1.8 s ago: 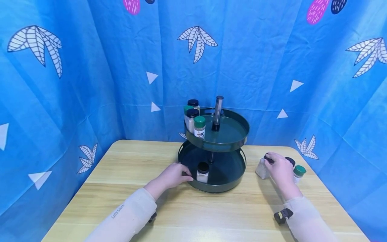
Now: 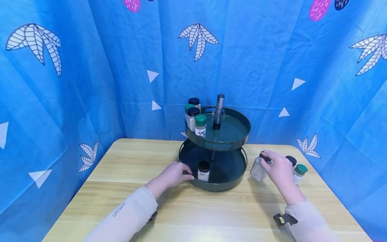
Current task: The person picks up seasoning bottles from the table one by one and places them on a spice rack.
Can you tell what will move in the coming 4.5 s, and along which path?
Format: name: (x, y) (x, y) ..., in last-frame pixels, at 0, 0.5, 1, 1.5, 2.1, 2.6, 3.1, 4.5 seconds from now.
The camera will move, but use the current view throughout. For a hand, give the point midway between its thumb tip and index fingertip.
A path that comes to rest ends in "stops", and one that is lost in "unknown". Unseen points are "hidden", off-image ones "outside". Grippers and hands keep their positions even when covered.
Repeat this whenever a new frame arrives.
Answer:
black-capped jar of coarse pale seasoning: (260, 167) (256, 166) (252, 164) (248, 165) (239, 165) (234, 166) (229, 167) (220, 172)
right hand: (260, 155) (257, 153) (253, 152) (247, 153) (238, 154) (232, 155) (227, 157) (217, 166)

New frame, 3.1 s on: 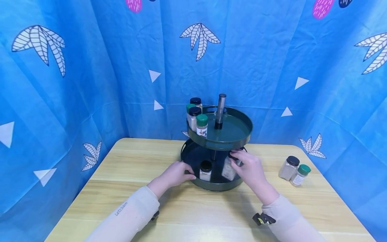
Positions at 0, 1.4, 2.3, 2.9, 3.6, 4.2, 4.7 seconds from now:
black-capped jar of coarse pale seasoning: (230, 167) (222, 172) stops
right hand: (228, 157) (219, 166) (216, 169) (215, 169) (215, 170) (216, 171) (221, 171)

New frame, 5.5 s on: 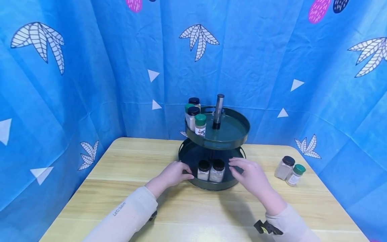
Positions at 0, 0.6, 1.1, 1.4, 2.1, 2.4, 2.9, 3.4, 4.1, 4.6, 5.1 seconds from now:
right hand: (228, 167) (242, 164) (253, 160) (261, 156) (275, 155) (279, 156) (283, 158) stops

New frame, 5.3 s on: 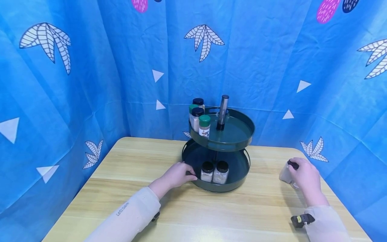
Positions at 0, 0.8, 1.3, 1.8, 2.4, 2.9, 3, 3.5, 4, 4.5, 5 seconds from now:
black-capped jar of fine beige seasoning: (288, 171) (287, 171) (284, 170) (282, 171) (278, 174) (275, 174) (274, 174) (273, 173) (269, 172) (263, 170) (259, 169)
right hand: (289, 164) (286, 162) (283, 162) (281, 163) (277, 165) (274, 164) (274, 164) (272, 163) (269, 161) (263, 161) (259, 160)

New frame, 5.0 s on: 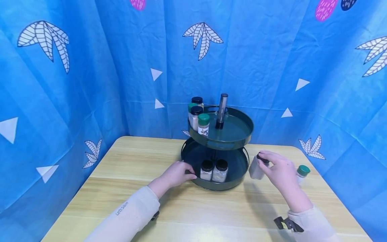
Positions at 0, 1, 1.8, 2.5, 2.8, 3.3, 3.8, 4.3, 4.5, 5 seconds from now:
black-capped jar of fine beige seasoning: (258, 167) (246, 164) (239, 163) (235, 167) stops
right hand: (258, 157) (245, 157) (237, 158) (233, 161) (232, 163) (229, 166) (229, 167) (229, 167) (230, 168) (233, 168)

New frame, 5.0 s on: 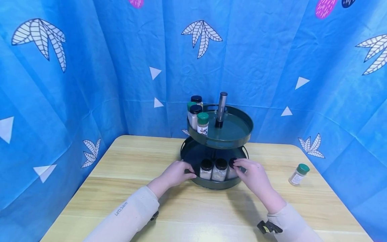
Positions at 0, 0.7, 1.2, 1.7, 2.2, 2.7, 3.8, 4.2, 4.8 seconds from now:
right hand: (233, 167) (239, 166) (245, 167) (254, 167) (263, 166) (273, 164) (290, 165) (293, 166) (297, 167)

